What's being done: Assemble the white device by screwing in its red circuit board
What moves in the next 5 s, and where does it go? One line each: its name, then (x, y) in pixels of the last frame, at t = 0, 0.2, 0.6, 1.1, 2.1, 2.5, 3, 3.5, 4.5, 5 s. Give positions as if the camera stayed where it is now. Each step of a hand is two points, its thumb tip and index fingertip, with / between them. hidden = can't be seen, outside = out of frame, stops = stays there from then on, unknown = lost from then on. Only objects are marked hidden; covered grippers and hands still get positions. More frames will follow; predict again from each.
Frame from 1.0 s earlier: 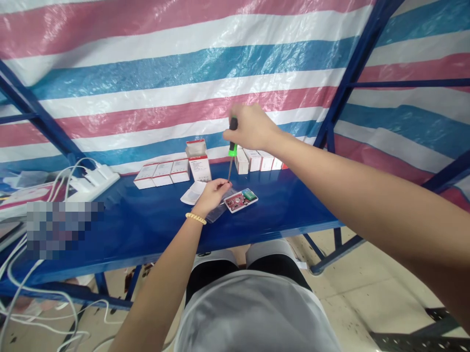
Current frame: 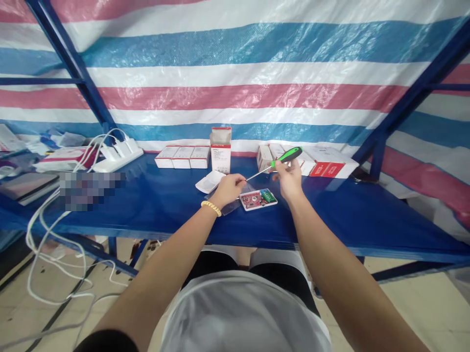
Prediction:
green and black screwdriver: (275, 163) (275, 163) (278, 161) (267, 163) (279, 159) (279, 159) (285, 160) (254, 153) (249, 151) (255, 148)
left hand: (244, 182)/(247, 185) (247, 185)/(248, 182) (249, 188)/(254, 187) (246, 195)/(257, 193) (254, 193)/(252, 200) (255, 192)/(254, 195) (252, 183)/(252, 188) (256, 192)/(250, 197) (251, 195)/(251, 192) (251, 196)/(249, 186)
right hand: (274, 158)/(281, 157) (273, 158)/(274, 161) (275, 156)/(275, 162) (263, 163)/(264, 161) (275, 155)/(277, 159) (275, 155)/(277, 158) (284, 153)/(286, 159) (245, 151)/(253, 147) (241, 151)/(247, 147) (246, 144)/(254, 143)

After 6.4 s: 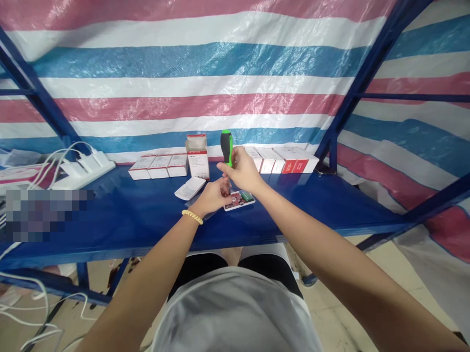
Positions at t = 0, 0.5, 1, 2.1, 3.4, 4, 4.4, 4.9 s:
green and black screwdriver: (228, 163) (228, 166) (230, 166) (229, 167) (261, 176) (257, 183) stops
left hand: (231, 199)/(229, 193) (229, 199)/(229, 198) (228, 199)/(230, 199) (228, 201)/(230, 201) (230, 208)/(235, 194) (233, 211)/(232, 201) stops
right hand: (217, 163)/(231, 159) (218, 167)/(231, 162) (218, 165)/(233, 161) (218, 169)/(232, 162) (246, 174)/(253, 175) (242, 185)/(251, 181) stops

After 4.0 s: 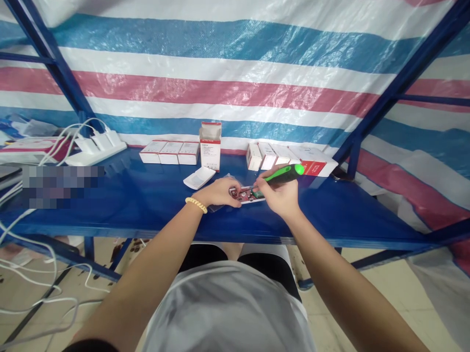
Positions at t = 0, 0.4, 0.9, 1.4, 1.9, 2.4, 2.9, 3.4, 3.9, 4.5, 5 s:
green and black screwdriver: (272, 180) (271, 181) (272, 181) (256, 166) (251, 163) (249, 165) (255, 165) stops
right hand: (255, 179)/(265, 176) (255, 182)/(266, 178) (257, 181)/(265, 178) (243, 166)/(249, 152) (246, 150)/(254, 127) (242, 144)/(251, 141) (253, 142)/(259, 145) (256, 143)/(258, 144) (259, 143)/(261, 144) (259, 145)/(262, 146) (257, 142)/(266, 146)

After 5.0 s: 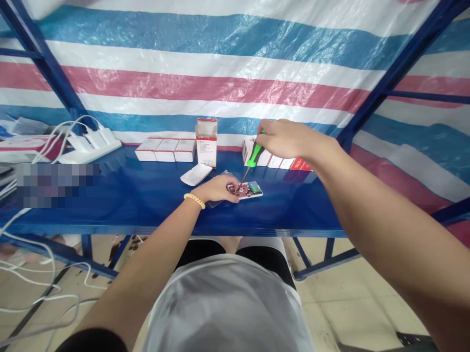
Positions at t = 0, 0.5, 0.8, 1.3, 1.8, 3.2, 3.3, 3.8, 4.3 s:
right hand: (251, 138)/(261, 142) (249, 142)/(259, 147) (238, 139)/(258, 145) (231, 143)/(249, 145) (231, 141)/(251, 144) (235, 146)/(252, 144) stops

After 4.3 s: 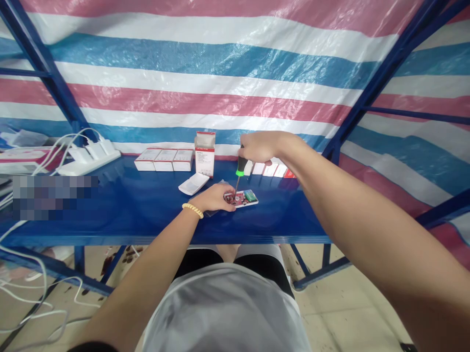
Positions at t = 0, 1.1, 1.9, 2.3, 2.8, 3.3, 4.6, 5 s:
green and black screwdriver: hidden (280, 176) (260, 186) stops
white device cover: (193, 184) (193, 184) (193, 184) (193, 184) (191, 185) (226, 166) (244, 186) (246, 180)
clear plastic bag: hidden (212, 208) (217, 198) (218, 196) (211, 204) stops
left hand: (236, 209)/(237, 198) (237, 211)/(237, 195) (213, 184)/(221, 180) (217, 185)/(224, 183) (200, 184)/(197, 183) (227, 172)/(222, 166) (239, 197)/(236, 169) (237, 189)/(239, 175)

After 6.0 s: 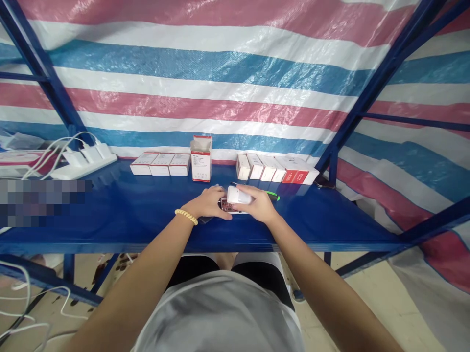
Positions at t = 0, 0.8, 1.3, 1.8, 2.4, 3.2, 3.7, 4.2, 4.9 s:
left hand: (232, 219)/(232, 202) (227, 216)/(232, 189) (225, 216)/(231, 190) (226, 215)/(232, 191) (227, 213)/(232, 195) (226, 213)/(232, 194) (228, 216)/(233, 195) (229, 214)/(233, 195) (227, 207)/(230, 190)
right hand: (232, 209)/(234, 189) (238, 213)/(235, 195) (237, 211)/(235, 196) (236, 211)/(233, 196) (240, 213)/(236, 196) (241, 208)/(239, 194) (243, 211)/(240, 197) (242, 211)/(238, 196) (243, 210)/(239, 188)

